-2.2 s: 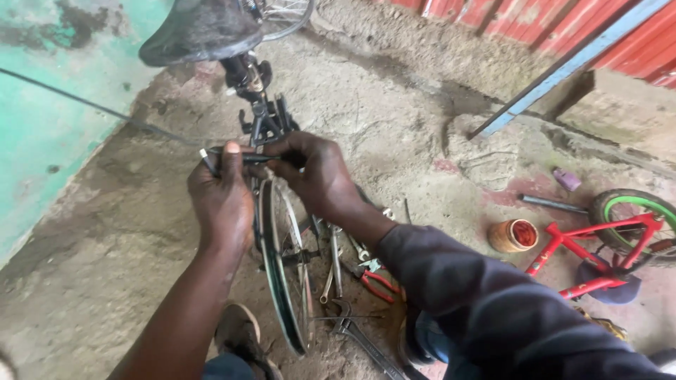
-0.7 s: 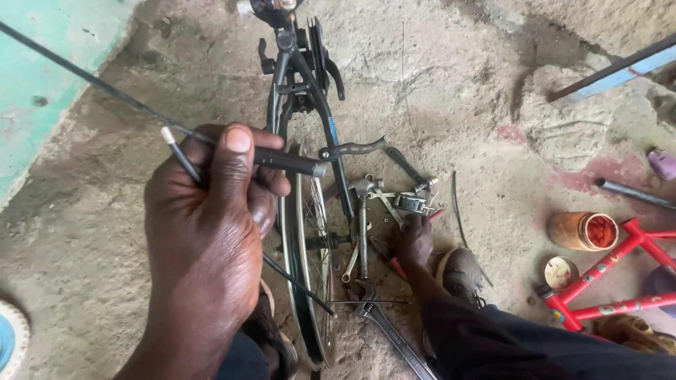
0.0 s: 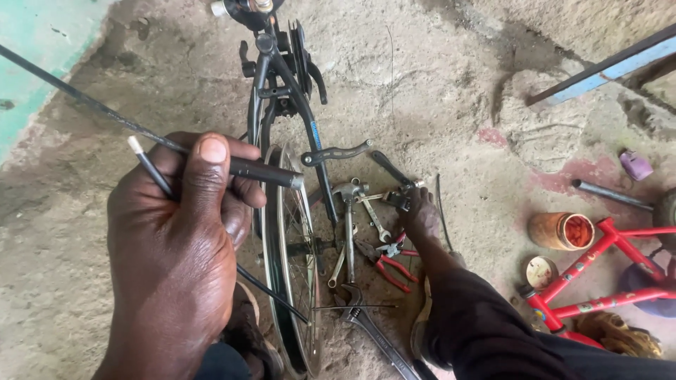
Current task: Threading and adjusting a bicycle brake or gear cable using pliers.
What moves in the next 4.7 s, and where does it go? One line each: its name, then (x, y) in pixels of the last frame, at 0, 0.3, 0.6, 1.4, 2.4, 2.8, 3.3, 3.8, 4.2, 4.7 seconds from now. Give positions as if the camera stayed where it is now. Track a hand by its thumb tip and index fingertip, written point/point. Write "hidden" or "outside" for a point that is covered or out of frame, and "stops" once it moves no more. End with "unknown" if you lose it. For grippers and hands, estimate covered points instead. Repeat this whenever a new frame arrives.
long black cable housing: (69, 89) (62, 91) (49, 83) (6, 60) (21, 66) (27, 63) (22, 44) outside outside outside
black cable housing with silver end cap: (238, 268) (234, 273) (232, 270) (231, 273) (236, 275) (240, 274) (248, 278) (213, 279) (236, 294) (253, 284)
short black tube with metal tip: (257, 171) (253, 173) (251, 167) (249, 165) (255, 169) (259, 170) (271, 170) (215, 153) (180, 136) (212, 136)
silver-jawed pliers with red grips: (394, 247) (394, 247) (404, 228) (406, 244) stops
steel claw hammer: (350, 220) (350, 220) (350, 220) (349, 214) (380, 184) stops
black and silver multi-tool: (401, 198) (422, 191) stops
black-handled metal lever tool: (392, 169) (410, 159) (410, 159) (410, 159) (410, 159) (410, 159) (410, 159) (410, 159) hidden hidden
small metal ferrule: hidden hidden hidden hidden hidden hidden hidden hidden (295, 112) (244, 167)
left hand: (213, 137)/(252, 156) (211, 139)/(253, 153) (207, 131)/(252, 150) (205, 132)/(247, 148) (211, 133)/(253, 151) (217, 133)/(257, 151) (232, 140)/(268, 154) (159, 114)/(217, 134) (109, 103)/(173, 118) (146, 103)/(202, 114)
right hand: (405, 205)/(410, 192) (407, 200)/(403, 213) (362, 266)/(383, 243) (345, 243)/(357, 238) (359, 230)/(357, 230) (348, 230)/(353, 223) (348, 225)/(351, 227) (381, 203)/(378, 203) (312, 139)/(290, 101) (236, 192)/(247, 161)

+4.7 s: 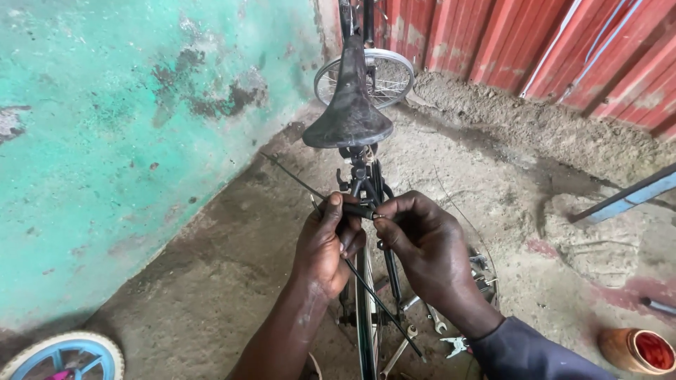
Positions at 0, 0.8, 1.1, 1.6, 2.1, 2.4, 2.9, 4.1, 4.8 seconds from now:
long black cable housing: (293, 175) (271, 166) (280, 173) (279, 178) (276, 181) (274, 184) (284, 186) (286, 176) (232, 144)
black cable housing with silver end cap: (364, 284) (358, 271) (363, 275) (364, 275) (363, 274) (365, 274) (369, 277) (363, 271) (359, 271)
small metal ferrule: (379, 216) (400, 215) (392, 221) (388, 216) (388, 217) stops
left hand: (336, 196)/(354, 201) (343, 196)/(362, 202) (340, 197)/(361, 203) (340, 197)/(359, 203) (342, 199)/(359, 206) (344, 202)/(363, 207) stops
right hand: (376, 225)/(380, 215) (398, 223)/(397, 212) (400, 214)/(393, 205) (390, 221)/(387, 211) (388, 226)/(389, 214) (390, 228)/(392, 208) (390, 224)/(392, 219) (391, 223)/(393, 221) (388, 229)/(391, 225)

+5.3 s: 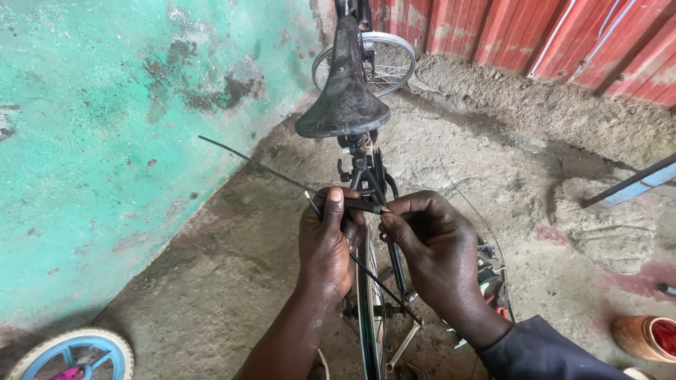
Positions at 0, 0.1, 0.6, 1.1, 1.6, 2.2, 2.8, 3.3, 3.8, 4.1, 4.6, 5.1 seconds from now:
long black cable housing: (264, 167) (272, 168) (304, 182) (298, 176) (262, 161) (225, 142) (268, 135) (286, 136) (293, 125) (370, 119) (527, 105) (511, 135)
black cable housing with silver end cap: (360, 265) (363, 267) (378, 280) (376, 280) (359, 264) (356, 259) (352, 209) (332, 199) (353, 202) (366, 235) (390, 296) (351, 212)
short black tube with metal tip: (360, 205) (361, 206) (359, 207) (360, 207) (361, 206) (362, 203) (380, 207) (379, 198) (384, 212) (387, 221) (392, 236) (360, 194)
left hand: (336, 191)/(355, 199) (337, 191)/(356, 199) (337, 194)/(359, 203) (338, 193)/(359, 202) (334, 192)/(355, 201) (339, 192)/(356, 199) (375, 194)/(388, 198) (360, 187)/(365, 175) (362, 194)/(372, 215) (377, 202)/(388, 225) (389, 208)/(402, 219) (373, 200)/(386, 193)
right hand: (385, 221)/(390, 215) (386, 221)/(389, 215) (391, 220)/(395, 214) (385, 222)/(390, 219) (388, 221)/(393, 220) (399, 217)/(400, 217) (398, 214)/(388, 214) (403, 212)/(396, 210) (383, 235)/(386, 237) (404, 206)/(394, 205) (428, 183)/(429, 202) (416, 196)/(423, 223)

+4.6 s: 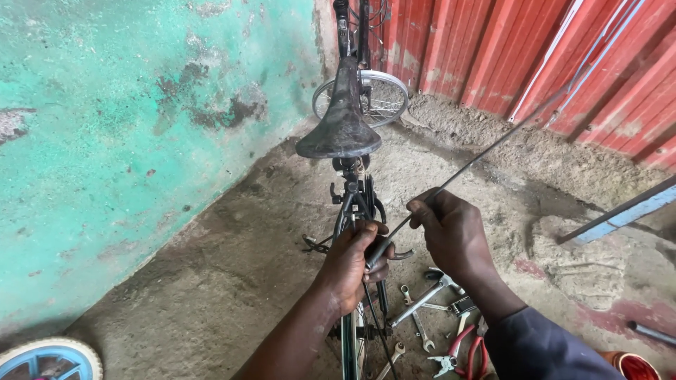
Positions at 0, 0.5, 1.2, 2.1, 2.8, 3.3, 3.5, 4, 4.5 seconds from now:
long black cable housing: (496, 142) (484, 167) (395, 234) (417, 227) (491, 204) (465, 143) (460, 135) (521, 149) (508, 149)
black cable housing with silver end cap: (372, 308) (341, 227) (317, 286) (353, 282) (367, 302) (378, 313) (378, 250) (364, 251) (362, 259)
short black tube with metal tip: (377, 251) (349, 211) (296, 208) (309, 205) (384, 227) (405, 271) (399, 275) (393, 247) (392, 250)
left hand: (375, 226)/(387, 236) (361, 218)/(373, 212) (301, 214)/(317, 221) (316, 210)/(332, 202) (389, 237)/(401, 215) (407, 249)/(402, 250) (401, 255)/(406, 255) (413, 260)/(400, 243) (414, 262)/(406, 242)
right hand: (411, 204)/(411, 222) (400, 216)/(406, 241) (446, 201)/(415, 212) (403, 227)/(384, 239) (420, 213)/(406, 226) (407, 211)/(395, 213) (421, 198)/(408, 214) (474, 168)/(455, 181) (454, 177)/(436, 190)

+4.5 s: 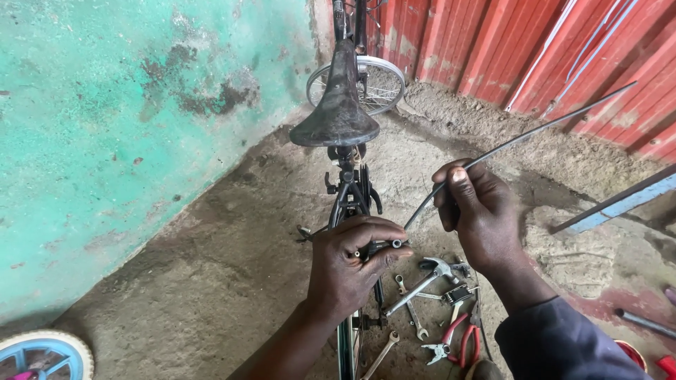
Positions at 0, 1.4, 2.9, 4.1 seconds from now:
long black cable housing: (512, 140) (489, 163) (413, 181) (535, 145)
black cable housing with silver end cap: (359, 254) (354, 253) (370, 279) (358, 229)
short black tube with metal tip: (391, 245) hidden hidden (394, 224)
left hand: (413, 257)/(405, 237) (367, 204)/(362, 192) (374, 207)/(387, 209) (406, 234)/(407, 211)
right hand: (455, 170)/(436, 182) (457, 163)/(437, 168) (406, 195)/(398, 220) (465, 167)/(441, 180)

